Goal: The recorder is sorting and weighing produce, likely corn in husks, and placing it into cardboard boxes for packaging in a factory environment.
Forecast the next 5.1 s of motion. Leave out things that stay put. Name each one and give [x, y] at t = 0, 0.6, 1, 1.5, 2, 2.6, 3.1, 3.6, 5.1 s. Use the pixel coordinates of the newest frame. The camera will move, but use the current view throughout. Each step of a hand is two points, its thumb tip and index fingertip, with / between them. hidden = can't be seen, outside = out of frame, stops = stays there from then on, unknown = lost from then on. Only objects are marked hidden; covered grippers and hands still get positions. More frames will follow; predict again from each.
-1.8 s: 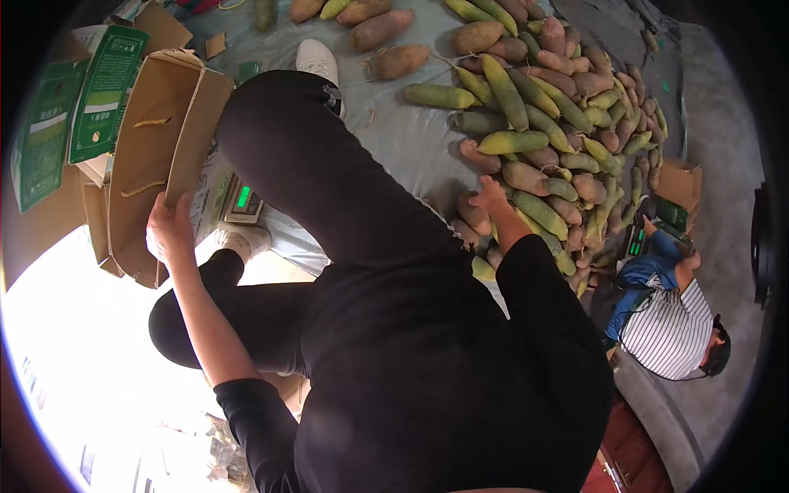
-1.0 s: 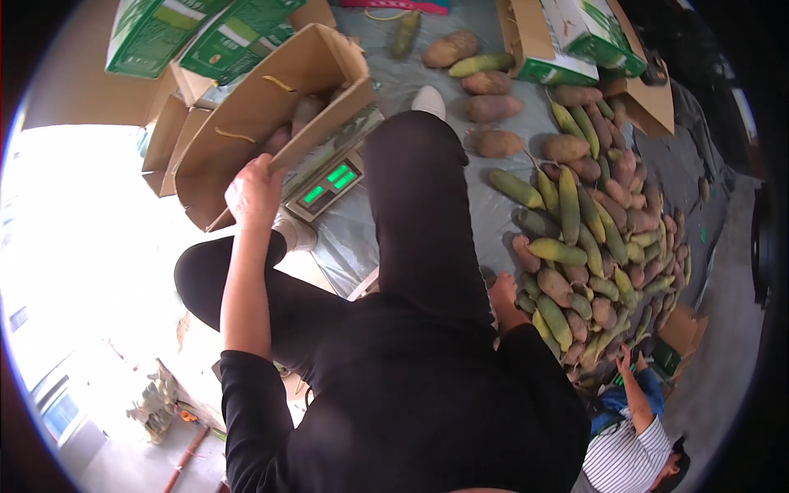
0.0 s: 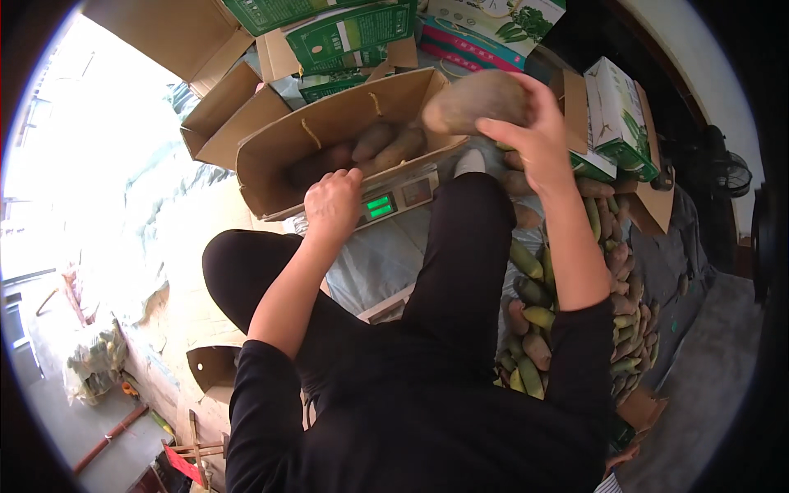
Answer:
cardboard carton with yellow handles: [345, 142] [353, 138] [354, 138] [360, 137] [354, 136] [361, 136] [357, 135] [350, 153] [354, 135]
yellow-green radish: [540, 317] [540, 317] [540, 317] [540, 317] [554, 318] [535, 316] [544, 225] [412, 85] [366, 151]
left hand: [357, 191]/[351, 185] [354, 184]/[349, 172] [345, 181]/[334, 170] [351, 178]/[338, 169] [343, 178]/[331, 165] [353, 182]/[344, 173] [360, 184]/[351, 179] [361, 185]/[352, 176] [342, 177]/[330, 165]
right hand: [486, 123]/[506, 77] [433, 119]/[431, 99] [542, 266]/[542, 265] [524, 313]/[521, 315] [533, 309]/[525, 313] [522, 313]/[515, 314] [529, 253]/[529, 245] [462, 125]/[461, 90] [544, 294]/[548, 300]

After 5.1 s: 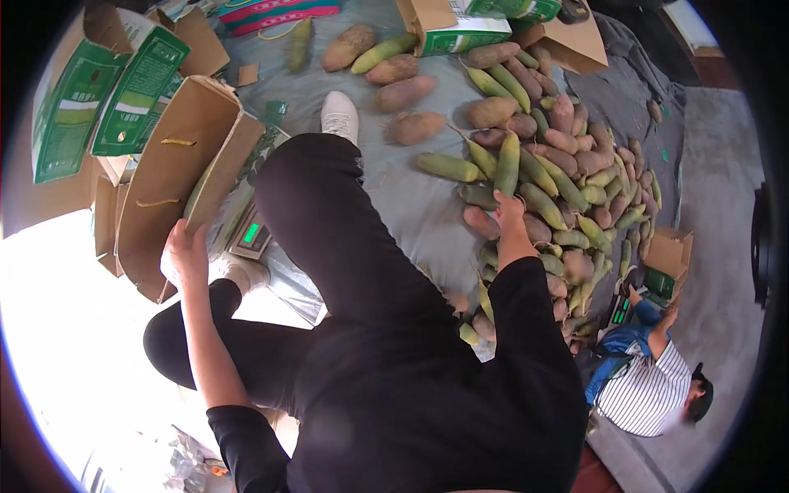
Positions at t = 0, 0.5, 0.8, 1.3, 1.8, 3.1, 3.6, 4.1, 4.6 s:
cardboard carton with yellow handles: [185, 185] [196, 177] [197, 176] [200, 174] [200, 173] [185, 181] [182, 184] [190, 182] [194, 173]
long green radish with a root tail: [507, 165] [495, 172] [442, 161] [240, 48] [198, 158] stops
small reddish radish: [481, 222] [481, 222] [481, 222] [481, 222] [481, 222] [477, 218] [466, 234] [457, 243] [437, 198]
right hand: [495, 190]/[504, 192] [487, 187]/[485, 192] [453, 186]/[450, 185] [296, 97]/[295, 60] [357, 112]/[356, 98] [468, 227]/[478, 217] [472, 244]/[475, 222] [454, 244]/[462, 231] [432, 204]/[445, 184]

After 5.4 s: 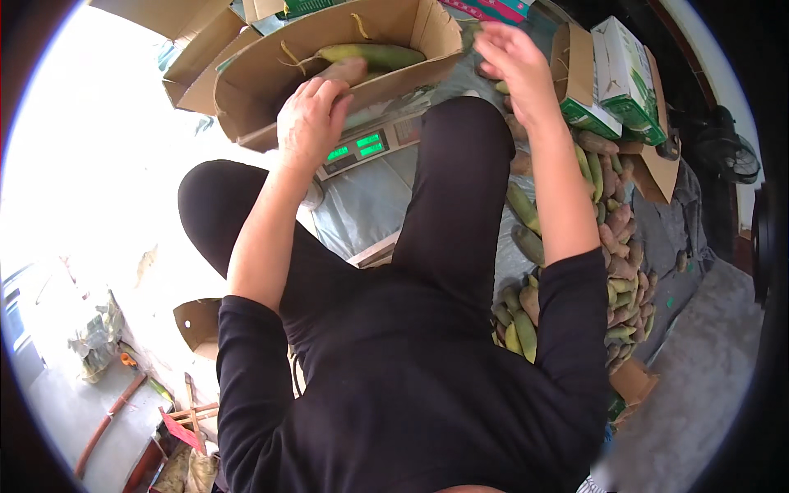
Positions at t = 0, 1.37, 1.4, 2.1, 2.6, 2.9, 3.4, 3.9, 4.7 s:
cardboard carton with yellow handles: [339, 71] [330, 71] [330, 71] [330, 71] [330, 71] [330, 71] [329, 71] [336, 72] [307, 77]
left hand: [346, 99]/[343, 90] [323, 93]/[321, 86] [323, 93]/[321, 87] [312, 87]/[310, 80] [272, 70]/[271, 56] [216, 84]/[208, 78] [238, 120]/[230, 127] [240, 124]/[237, 125] [226, 142]/[225, 147]
right hand: [484, 41]/[485, 28] [476, 246]/[476, 244] [475, 246]/[475, 244] [468, 244]/[469, 240] [536, 143]/[534, 138] [513, 32]/[514, 25] [450, 50]/[448, 46] [446, 49]/[461, 61] [417, 31]/[430, 35]

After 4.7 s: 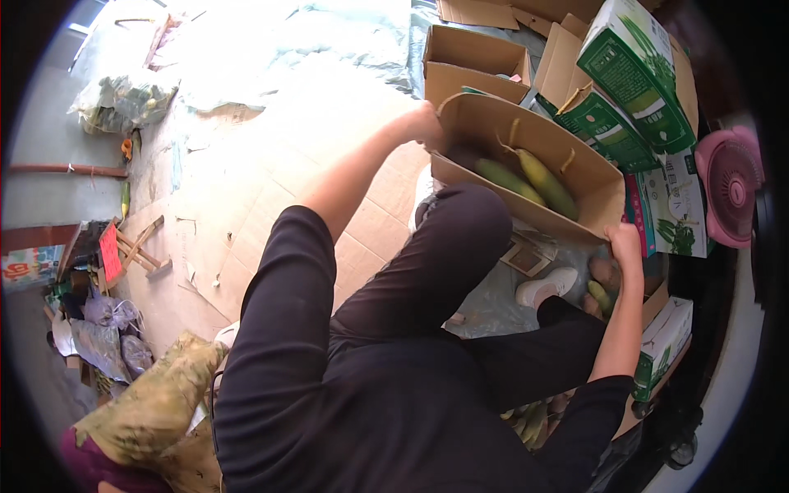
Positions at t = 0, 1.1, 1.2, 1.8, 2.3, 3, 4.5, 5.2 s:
cardboard carton with yellow handles: [528, 170] [294, 214] [294, 214] [291, 231] [287, 253] [281, 262] stops
green and white carton with yellow handles: [641, 76] [641, 76] [641, 76] [641, 76] [641, 76] [641, 76] [633, 166] [584, 197]
left hand: [436, 136]/[428, 137] [251, 217]/[239, 211] [304, 237]/[293, 219] [299, 272]/[306, 270] [286, 302]/[283, 292] [608, 119]/[644, 114] [608, 189]/[662, 200] [521, 134]/[544, 130]
right hand: [608, 228]/[608, 234] [484, 149]/[488, 160] [539, 167]/[542, 176] [575, 251]/[574, 253] [560, 251]/[560, 249] [563, 257]/[565, 249] [629, 252]/[655, 233] [577, 246]/[574, 242]

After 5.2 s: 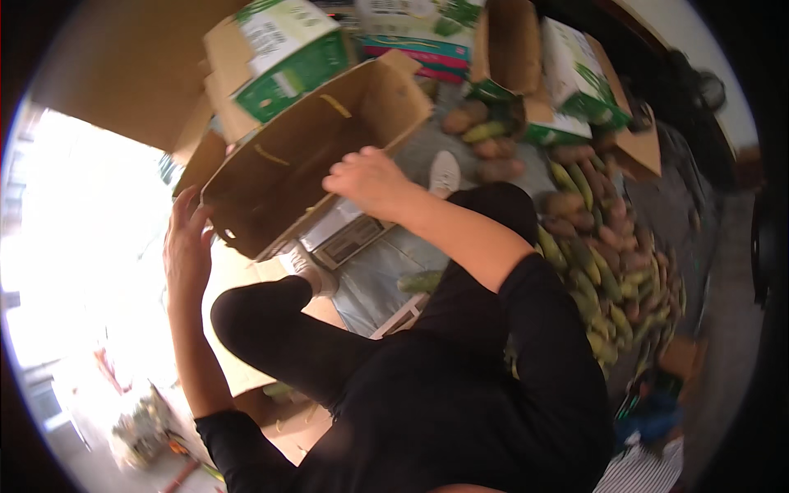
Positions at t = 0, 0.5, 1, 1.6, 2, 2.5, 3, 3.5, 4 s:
green and white carton with yellow handles: [314, 154] [324, 154] [317, 167] [319, 164] [327, 165] [325, 166] [325, 172] [313, 173] [326, 169]
green radish with a thin root: hidden hidden hidden hidden hidden [557, 231] [460, 100] [336, 159] hidden
left hand: [209, 233]/[208, 214] [304, 229]/[300, 196] [293, 221]/[292, 207] [295, 223]/[295, 212] [303, 222]/[302, 213] [301, 230]/[306, 220] [304, 235]/[307, 228] [310, 233]/[313, 224] [325, 208]/[326, 209]
right hand: [347, 188]/[341, 191] [329, 182]/[330, 171] [516, 156]/[514, 148] [508, 266]/[511, 253] [499, 274]/[502, 265] [533, 231]/[533, 227] [529, 68]/[516, 52] [334, 146]/[325, 141] [395, 59]/[396, 58]

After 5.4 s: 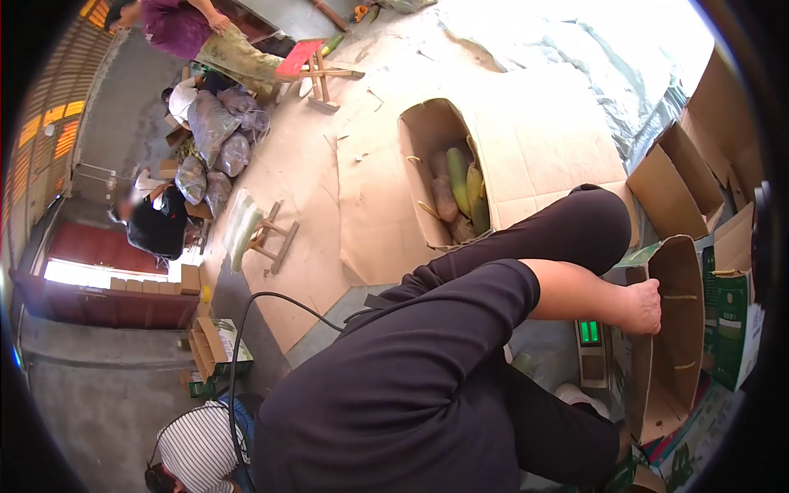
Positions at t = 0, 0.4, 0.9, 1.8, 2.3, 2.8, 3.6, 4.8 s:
dark green radish: hidden hidden outside [648, 312] stops
thick yellow-green radish: hidden hidden hidden hidden hidden [376, 453] [378, 449] outside
left hand: [641, 326]/[641, 325] [631, 335]/[633, 334] [620, 344]/[623, 342] [627, 336]/[626, 336] [637, 327]/[646, 330] [642, 321]/[651, 318] [642, 308]/[657, 304] [638, 324]/[638, 324]
right hand: [553, 383]/[559, 379] [531, 438]/[539, 435] outside [660, 348]/[675, 333] [541, 486]/[548, 487] [431, 406]/[434, 407] [393, 466]/[396, 467] outside

